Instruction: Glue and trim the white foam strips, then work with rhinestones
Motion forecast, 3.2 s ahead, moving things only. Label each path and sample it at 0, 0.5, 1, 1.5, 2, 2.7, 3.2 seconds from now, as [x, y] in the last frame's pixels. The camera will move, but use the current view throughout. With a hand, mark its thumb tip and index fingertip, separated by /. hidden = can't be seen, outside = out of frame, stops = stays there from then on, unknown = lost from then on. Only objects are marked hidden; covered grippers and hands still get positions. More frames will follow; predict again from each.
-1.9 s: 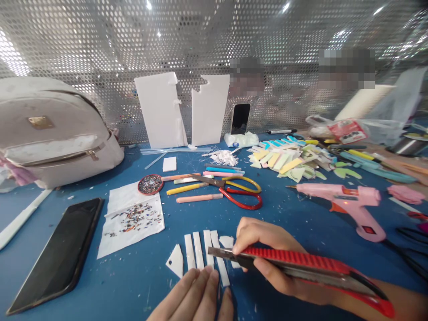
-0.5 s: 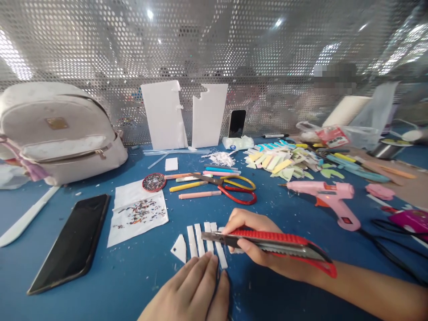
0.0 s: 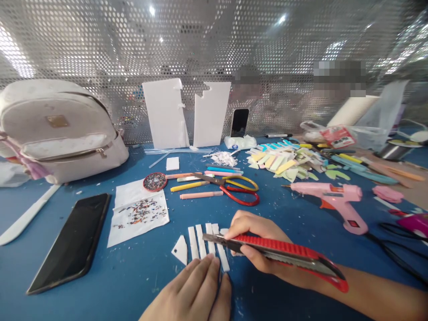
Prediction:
red utility knife: [281, 251] [280, 251] [281, 249] [277, 249] [283, 249] [283, 253] [295, 246]
right hand: [237, 247]/[226, 240] [236, 248]/[227, 240] [239, 240]/[229, 239] [237, 245]/[227, 241] [243, 242]/[230, 239] [239, 248]/[228, 241] [254, 232]/[238, 228]

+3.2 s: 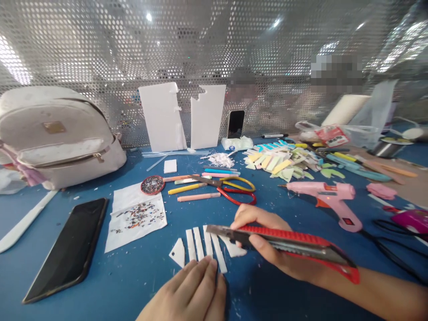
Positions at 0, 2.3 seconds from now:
red utility knife: [288, 245] [261, 212]
right hand: [248, 233]/[234, 229] [230, 275]/[219, 233]

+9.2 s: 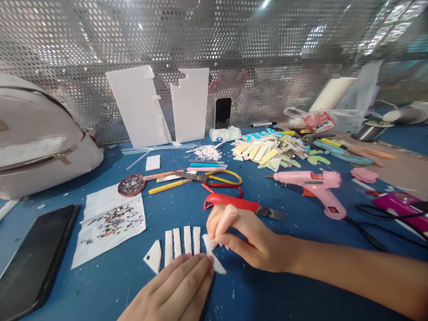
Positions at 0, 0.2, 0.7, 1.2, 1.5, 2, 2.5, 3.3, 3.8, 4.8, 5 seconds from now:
segmented foam fish cutout: [184, 248] [183, 248] [183, 248] [183, 249] [184, 248] [183, 248] [184, 248] [185, 254] [176, 256] [216, 298] [213, 281]
pale pink pen: [223, 225] [220, 240] [219, 230] [232, 231] [227, 237] [224, 229] [233, 207] [285, 218] stops
left hand: [194, 295]/[215, 271] [192, 295]/[214, 271] [192, 293]/[214, 271] [192, 294]/[214, 270] [194, 299]/[214, 272] [195, 296]/[214, 269] [204, 319]/[219, 277] [155, 270]/[168, 246] [150, 253]/[162, 238] [183, 318]/[190, 245] [184, 292]/[189, 254]
right hand: [217, 236]/[223, 247] [213, 246]/[218, 255] [213, 239]/[218, 252] [217, 239]/[225, 253] [219, 243]/[224, 258] [218, 239]/[225, 252] [227, 210]/[221, 222] [216, 286]/[199, 245] [194, 318]/[178, 238] outside/[184, 288] [214, 320]/[184, 281]

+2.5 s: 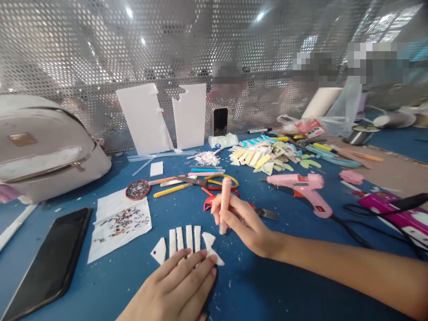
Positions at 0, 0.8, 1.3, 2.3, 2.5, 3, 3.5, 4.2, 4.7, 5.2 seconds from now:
segmented foam fish cutout: [186, 245] [187, 250] [179, 249] [213, 279] [210, 267] [212, 270] [208, 275] [190, 278] stops
pale pink pen: [225, 204] [269, 219] stops
left hand: [204, 304]/[217, 269] [161, 264]/[172, 243] [158, 245]/[168, 234] [186, 297]/[191, 238] [187, 278]/[190, 246] [184, 272]/[197, 240] [185, 289]/[189, 242] [166, 297]/[170, 260] [161, 188]/[166, 185] [185, 161]/[182, 158]
right hand: [221, 209]/[217, 219] [214, 277]/[199, 242] [195, 300]/[180, 234] [213, 312]/[186, 272] [209, 290]/[186, 267] [207, 277]/[190, 274] [202, 279]/[189, 278] [216, 260]/[201, 252] [190, 172]/[191, 169] [185, 157]/[187, 155]

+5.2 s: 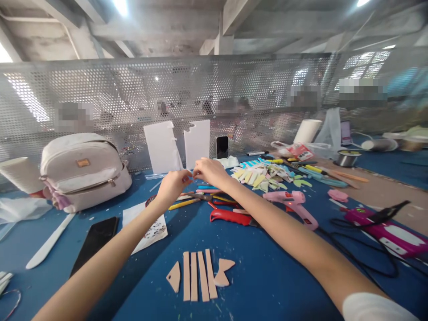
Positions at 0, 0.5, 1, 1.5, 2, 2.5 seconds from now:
left hand: [194, 180]/[192, 177] [178, 165]/[175, 167] [169, 159]/[170, 162] [165, 158]/[166, 161] [181, 182]/[180, 180] [162, 163]/[161, 162]
right hand: [194, 176]/[195, 175] [193, 175]/[193, 175] [195, 175]/[196, 172] [196, 173]/[197, 170] [198, 168]/[199, 166] [195, 166]/[195, 164]

